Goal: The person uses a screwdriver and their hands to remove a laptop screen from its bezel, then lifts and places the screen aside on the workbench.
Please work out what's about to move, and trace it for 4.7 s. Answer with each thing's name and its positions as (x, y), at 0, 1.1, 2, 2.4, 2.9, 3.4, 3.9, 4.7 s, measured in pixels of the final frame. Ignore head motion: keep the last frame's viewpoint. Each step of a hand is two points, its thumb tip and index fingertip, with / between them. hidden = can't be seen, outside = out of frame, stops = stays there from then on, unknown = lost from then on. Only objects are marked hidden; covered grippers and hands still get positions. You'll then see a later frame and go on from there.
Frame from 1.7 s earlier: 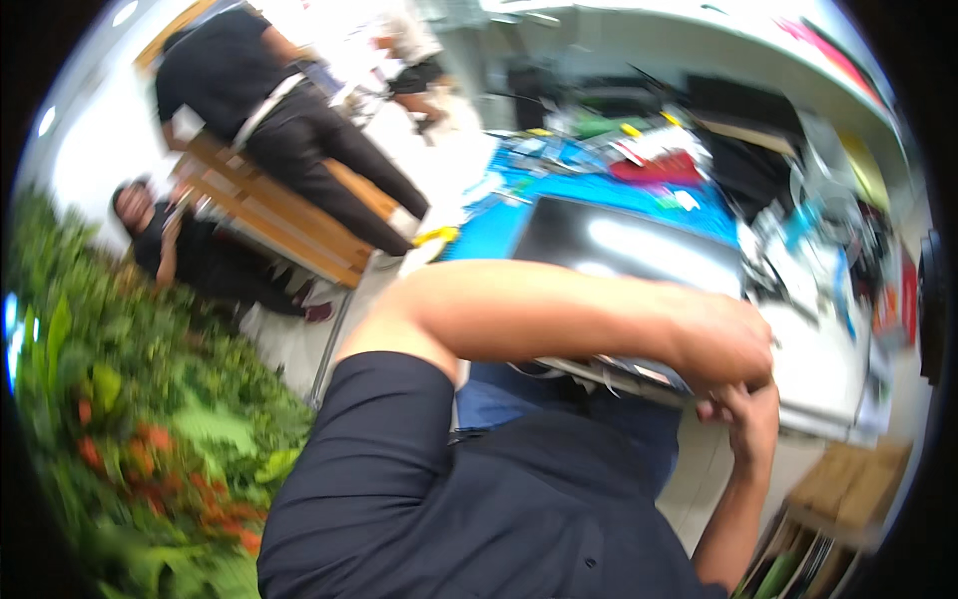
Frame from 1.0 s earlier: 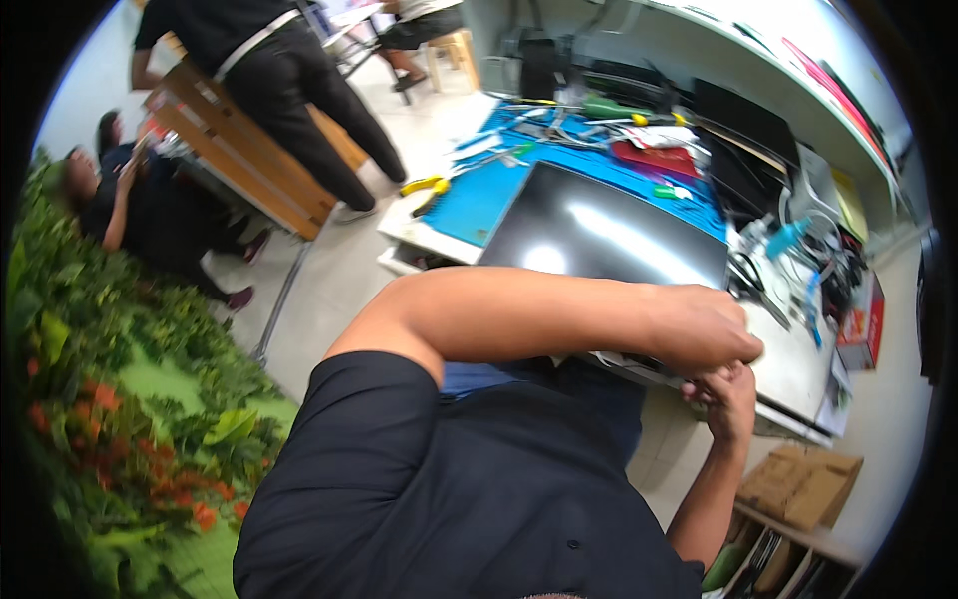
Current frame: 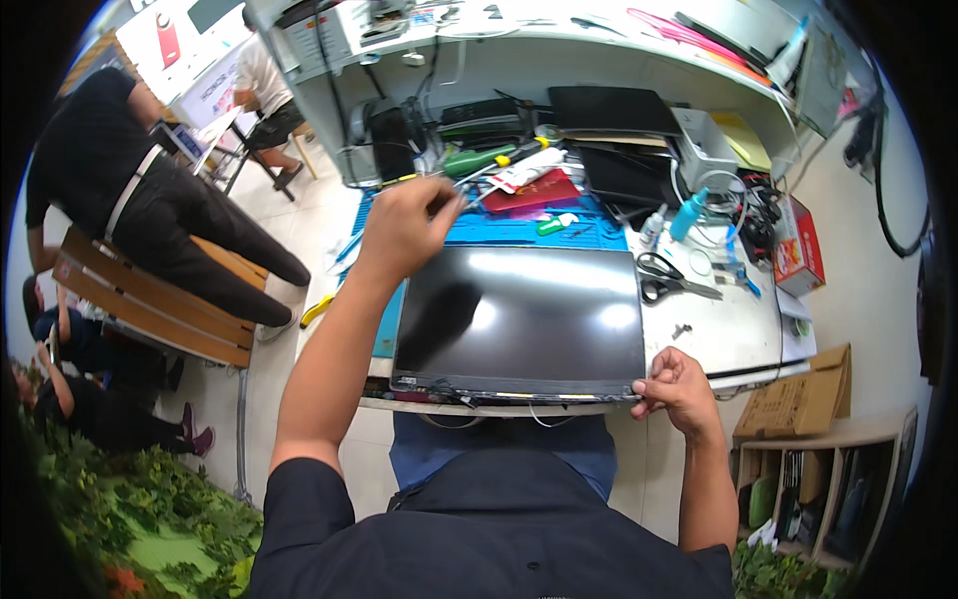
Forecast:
yellow and black screwdriver: (518, 153) (570, 106) (642, 324) (656, 363) (648, 344) (650, 358) (653, 363) (653, 373)
left hand: (460, 203)/(451, 199) (579, 148)/(581, 93) (648, 362)/(667, 272) (666, 386)/(707, 353) (648, 352)/(671, 346) (662, 376)/(691, 369) (670, 369)/(688, 362) (663, 351)/(662, 339)
right hand: (640, 384)/(659, 371) (636, 384)/(639, 383) (636, 381)/(621, 379) stops

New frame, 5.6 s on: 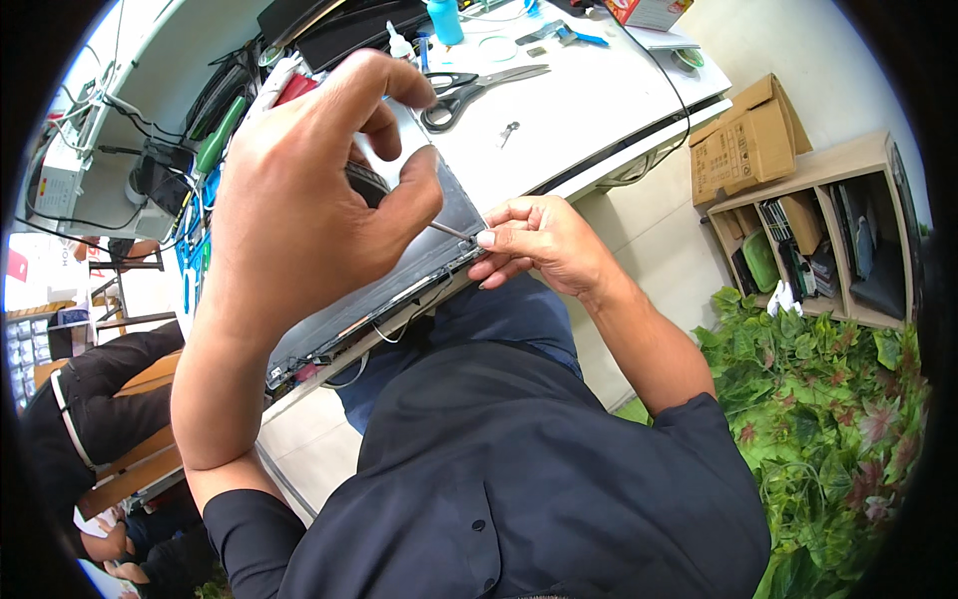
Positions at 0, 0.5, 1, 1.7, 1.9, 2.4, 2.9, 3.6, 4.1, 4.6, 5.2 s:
yellow and black screwdriver: (373, 186) (382, 166) (368, 175) (416, 201) (410, 189) (411, 183) (416, 200) (420, 203) (426, 194) (423, 167) (423, 200)
left hand: (408, 160)/(430, 97) (432, 181)/(365, 53) (414, 180)/(339, 72) (449, 229)/(448, 126) (432, 209)/(460, 123) (402, 198)/(429, 167) (442, 216)/(476, 190) (433, 215)/(511, 195) (432, 200)/(501, 160) (469, 204)/(470, 94) (466, 221)/(485, 102)

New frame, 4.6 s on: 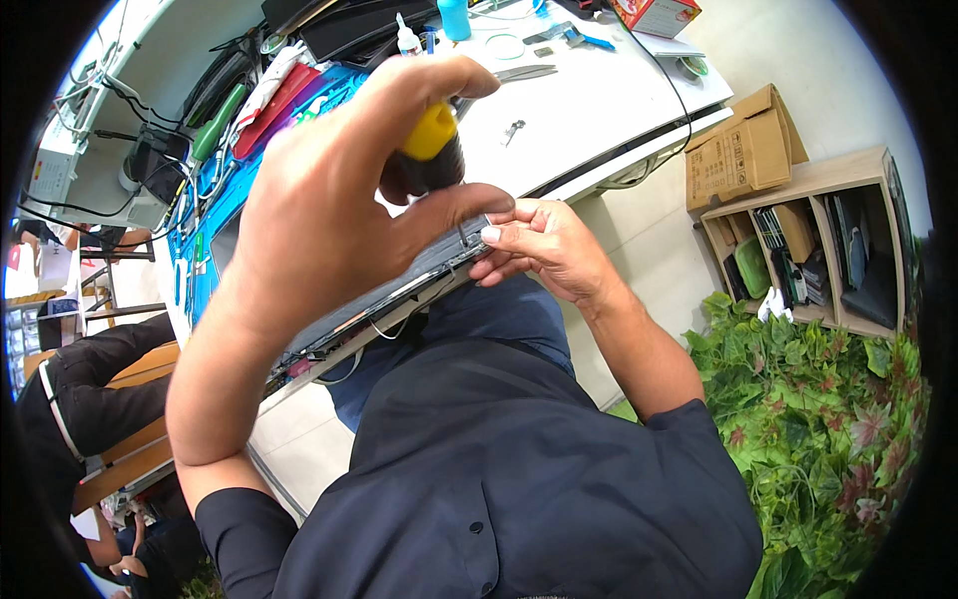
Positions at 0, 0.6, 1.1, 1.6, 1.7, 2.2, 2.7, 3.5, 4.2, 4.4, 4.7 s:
yellow and black screwdriver: (436, 162) (434, 195) (410, 170) (440, 196) (449, 198) (456, 179) (446, 175) (407, 177) (407, 180) (428, 203) (427, 201)
left hand: (479, 202)/(489, 90) (474, 219)/(507, 99) (464, 193)/(404, 68) (485, 217)/(466, 116) (483, 224)/(483, 130) (472, 209)/(497, 99) (471, 216)/(496, 94) (443, 204)/(401, 66) (456, 205)/(400, 87) (465, 225)/(440, 122) (458, 229)/(446, 119)

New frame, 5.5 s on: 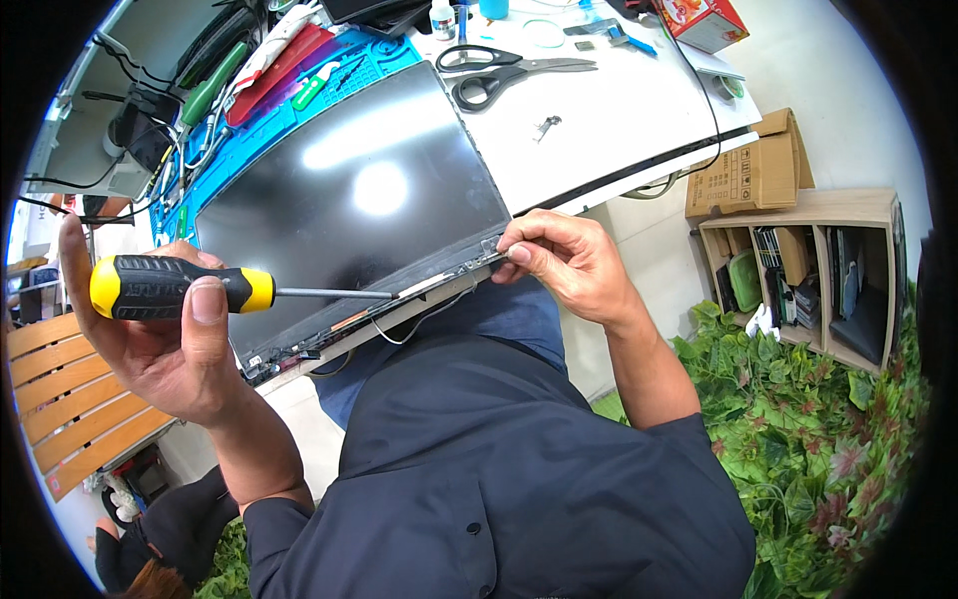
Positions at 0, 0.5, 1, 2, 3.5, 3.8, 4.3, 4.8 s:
yellow and black screwdriver: (210, 291) (221, 291) (221, 307) (221, 329) (226, 326) (225, 328) (226, 336) (223, 343)
left hand: (208, 284)/(83, 225) (222, 282)/(114, 233) (214, 302)/(118, 253) (205, 327)/(116, 288) (220, 320)/(131, 281) (224, 324)/(132, 281) (214, 328)/(128, 292) (216, 340)/(127, 299)

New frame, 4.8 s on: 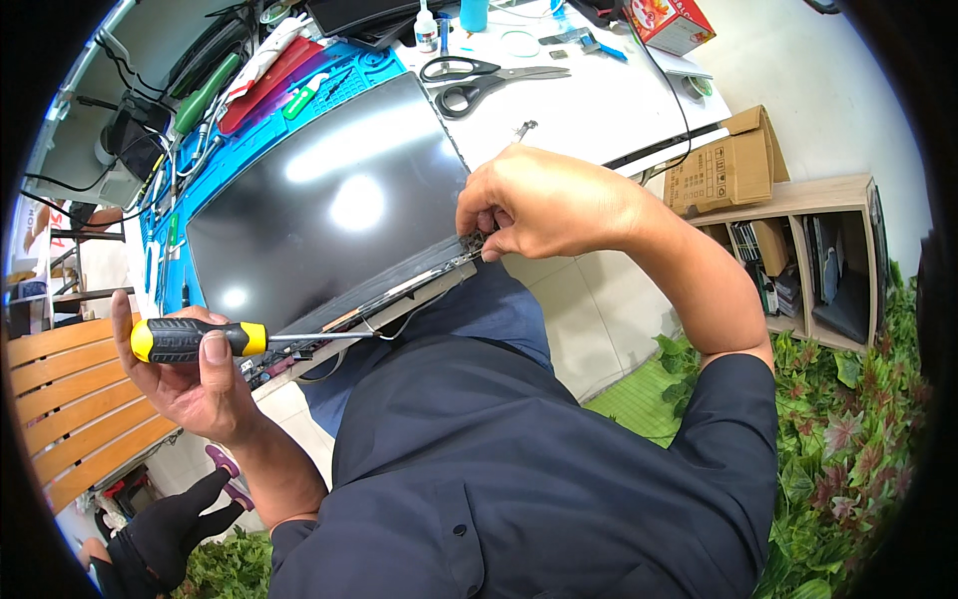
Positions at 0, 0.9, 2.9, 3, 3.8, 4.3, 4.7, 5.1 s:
yellow and black screwdriver: (219, 340) (220, 343) (172, 290) (165, 280) (280, 20) (278, 19) (259, 19) (250, 36)
left hand: (212, 336)/(124, 295) (214, 339)/(125, 299) (154, 290)/(87, 262) (144, 278)/(81, 255) (318, 20)/outside (316, 17)/outside (298, 15)/outside (280, 20)/outside
right hand: (495, 250)/(476, 234) (513, 268)/(503, 264) (510, 260)/(489, 243) (508, 258)/(488, 242) (546, 268)/(556, 277) (551, 225)/(548, 210) (543, 224)/(540, 226) (524, 247)/(522, 235)

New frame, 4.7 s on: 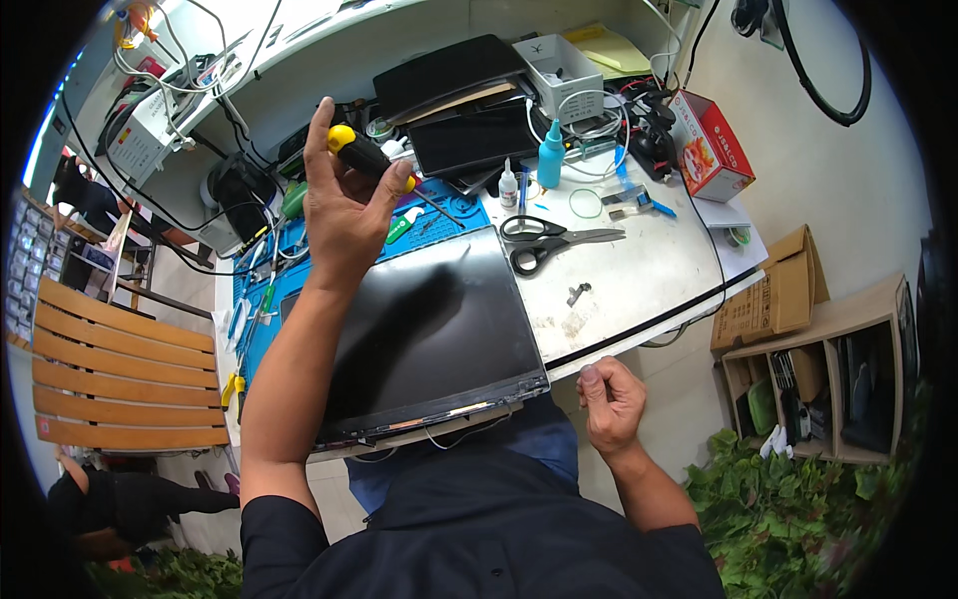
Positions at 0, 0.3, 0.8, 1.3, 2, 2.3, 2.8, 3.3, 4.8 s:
yellow and black screwdriver: (376, 162) (371, 185) (410, 318) (410, 328) (469, 401) (513, 411) stops
left hand: (408, 167)/(332, 106) (396, 181)/(318, 121) (440, 318)/(360, 231) (441, 330)/(363, 247) (482, 401)/(473, 349) (494, 430)/(526, 395) (492, 422)/(522, 400) (490, 431)/(508, 412) (472, 415)/(490, 402)
right hand: (584, 373)/(582, 373) (566, 389)/(566, 378) (523, 411)/(513, 400) (519, 412)/(506, 399) (515, 404)/(502, 405) (513, 400)/(501, 408) unknown

